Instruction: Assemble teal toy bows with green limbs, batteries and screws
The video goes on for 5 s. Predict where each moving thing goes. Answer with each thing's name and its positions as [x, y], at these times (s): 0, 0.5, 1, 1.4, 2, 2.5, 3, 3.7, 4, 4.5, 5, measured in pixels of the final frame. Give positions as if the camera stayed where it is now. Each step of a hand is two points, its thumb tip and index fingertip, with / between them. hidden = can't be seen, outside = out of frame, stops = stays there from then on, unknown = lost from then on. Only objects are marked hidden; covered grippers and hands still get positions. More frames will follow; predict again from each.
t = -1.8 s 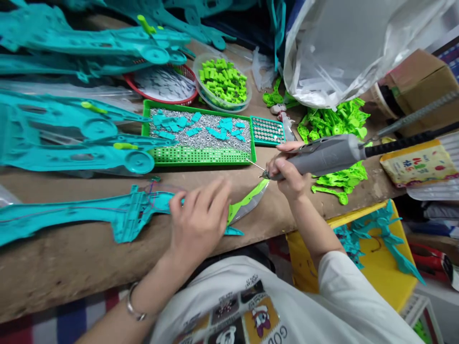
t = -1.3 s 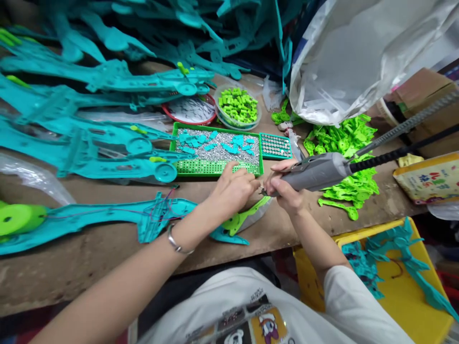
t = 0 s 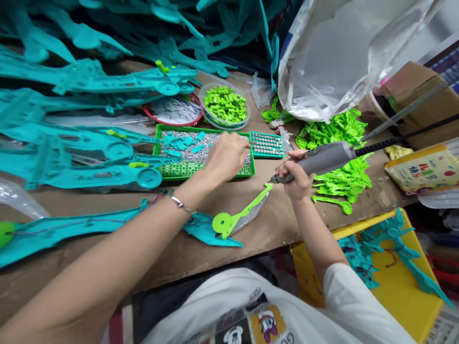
grey electric screwdriver: [321, 161] [325, 164] [310, 166] [304, 165] [314, 175] [321, 179] [322, 182] [304, 169] [295, 162] [280, 157] [268, 162]
green bow limb with clear blade: [242, 213] [242, 213] [255, 202] [258, 199] [257, 203] [260, 201] [259, 201] [260, 198] [261, 198] [240, 219] [240, 219]
left hand: [248, 152]/[250, 154] [246, 182]/[250, 184] [247, 226]/[250, 210] [251, 228]/[255, 212] [258, 198]/[255, 201] [260, 200]/[260, 201] [263, 201]/[260, 202] [257, 215]/[257, 200] [258, 215]/[258, 200] [214, 186]/[212, 187] [211, 178]/[210, 179]
right hand: [288, 161]/[291, 158] [293, 167]/[295, 161] [282, 167]/[286, 164] [278, 167]/[281, 161] [274, 179]/[272, 176] [278, 182]/[277, 176] [276, 187]/[276, 182] [276, 171]/[278, 169] [271, 175]/[270, 167] [247, 168]/[251, 159] [236, 177]/[246, 171]

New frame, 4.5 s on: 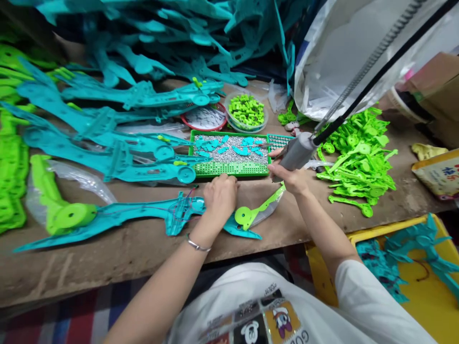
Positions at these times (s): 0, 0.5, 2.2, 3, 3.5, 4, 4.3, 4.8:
grey electric screwdriver: [297, 154] [287, 158] [239, 146] stops
teal bow half with wires and batteries: [177, 211] [177, 211] [177, 211] [231, 219] [243, 219] [246, 217] stops
green bow limb with clear blade: [260, 210] [260, 210] [260, 210] [302, 200] [302, 204] stops
curved clear plastic blade: [82, 179] [82, 179] [82, 179] [82, 179] [156, 203] [165, 190] [170, 183] [134, 202]
left hand: [235, 183]/[233, 184] [233, 175]/[233, 176] [133, 251]/[124, 221] [219, 252]/[227, 238] [113, 225]/[125, 211] unknown
right hand: [266, 165]/[270, 158] [257, 172]/[265, 168] [259, 193]/[262, 176] [276, 229]/[270, 211] [263, 234]/[257, 211] [214, 235]/[196, 227] [217, 235]/[199, 231] [217, 236]/[199, 234]

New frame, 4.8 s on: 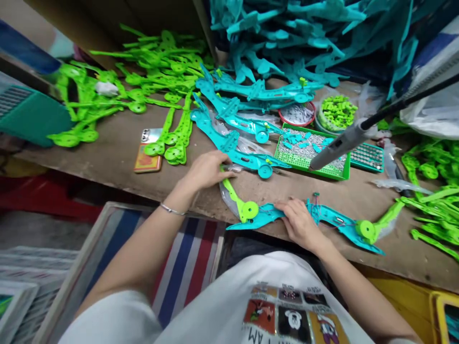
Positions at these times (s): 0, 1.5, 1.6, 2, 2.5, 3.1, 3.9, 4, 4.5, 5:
green bow limb with clear blade: [382, 223] [401, 214] [403, 211] [403, 216] stops
curved clear plastic blade: [229, 167] [232, 137] [230, 136] [238, 139] [256, 147] stops
left hand: [233, 170]/[228, 163] [230, 131]/[223, 113] [229, 134]/[223, 114] unknown
right hand: [285, 216]/[274, 208] [359, 208]/[349, 199] [363, 208]/[353, 200] [385, 214]/[374, 205] [369, 224]/[360, 212] [352, 221]/[348, 218] [351, 225]/[347, 220] [351, 225]/[347, 220] [352, 225]/[346, 223] [349, 225]/[343, 220]

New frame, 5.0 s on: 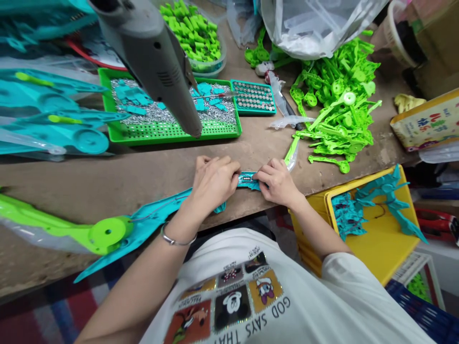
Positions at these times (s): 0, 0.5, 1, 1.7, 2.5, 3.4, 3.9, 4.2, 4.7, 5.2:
green bow limb with clear blade: [291, 154] [291, 154] [290, 154] [287, 155] [277, 169] stops
left hand: [236, 173]/[238, 177] [236, 174]/[239, 178] [237, 174]/[238, 178] [189, 162]/[197, 154] [222, 165]/[221, 161] [221, 191]/[204, 161] [209, 177]/[213, 177] [214, 179]/[215, 168] [221, 186]/[228, 176] [219, 180]/[219, 175]
right hand: [261, 181]/[254, 179] [261, 181]/[257, 182] [261, 180]/[256, 179] [257, 174]/[253, 174] [239, 182]/[227, 181] [214, 173]/[205, 165] [230, 180]/[223, 175] [229, 189]/[222, 184] [243, 179]/[224, 166] [234, 181]/[222, 172]

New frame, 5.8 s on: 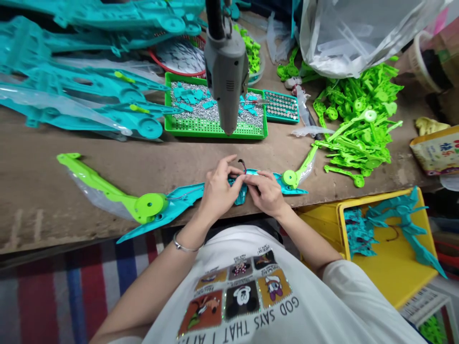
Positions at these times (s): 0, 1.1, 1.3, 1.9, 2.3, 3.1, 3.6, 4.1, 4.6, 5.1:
left hand: [243, 176]/[238, 157] [247, 179]/[248, 164] [247, 178]/[248, 172] [249, 180]/[254, 179] [244, 183]/[252, 182] [241, 182]/[234, 170] [243, 180]/[235, 167] [244, 179]/[235, 165] [242, 177]/[243, 168] [242, 177]/[245, 172]
right hand: [250, 185]/[242, 181] [250, 175]/[251, 164] [254, 180]/[247, 164] [262, 173]/[255, 173] [252, 174]/[247, 175] [246, 176]/[244, 179] [246, 166]/[241, 166] [242, 171]/[242, 171] [252, 182]/[244, 177] [248, 190]/[243, 179]

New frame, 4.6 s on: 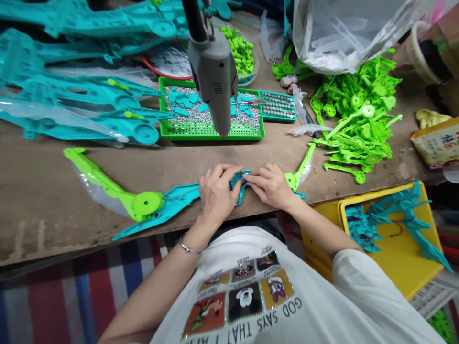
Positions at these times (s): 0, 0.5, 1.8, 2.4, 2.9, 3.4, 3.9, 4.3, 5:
teal bow half with wires and batteries: [238, 183] [238, 186] [235, 180] [236, 181] [228, 182] [202, 189] [221, 183] [225, 181] [220, 183]
green bow limb with clear blade: [302, 170] [302, 170] [309, 160] [274, 178] stops
teal bow cover half: [34, 115] [34, 115] [34, 115] [34, 115] [34, 115] [34, 115] [44, 92] outside [205, 166]
left hand: [240, 179]/[241, 170] [240, 180]/[244, 174] [239, 201]/[253, 181] [245, 200]/[251, 184] [245, 203]/[249, 184] [249, 200]/[251, 185] [245, 200]/[250, 188] stops
right hand: [251, 184]/[243, 179] [247, 191]/[242, 181] [297, 173]/[286, 169] [195, 63]/[184, 59] [110, 33]/[111, 19] [84, 161]/[73, 164] [16, 103]/[23, 103] outside [209, 187]/[191, 180]

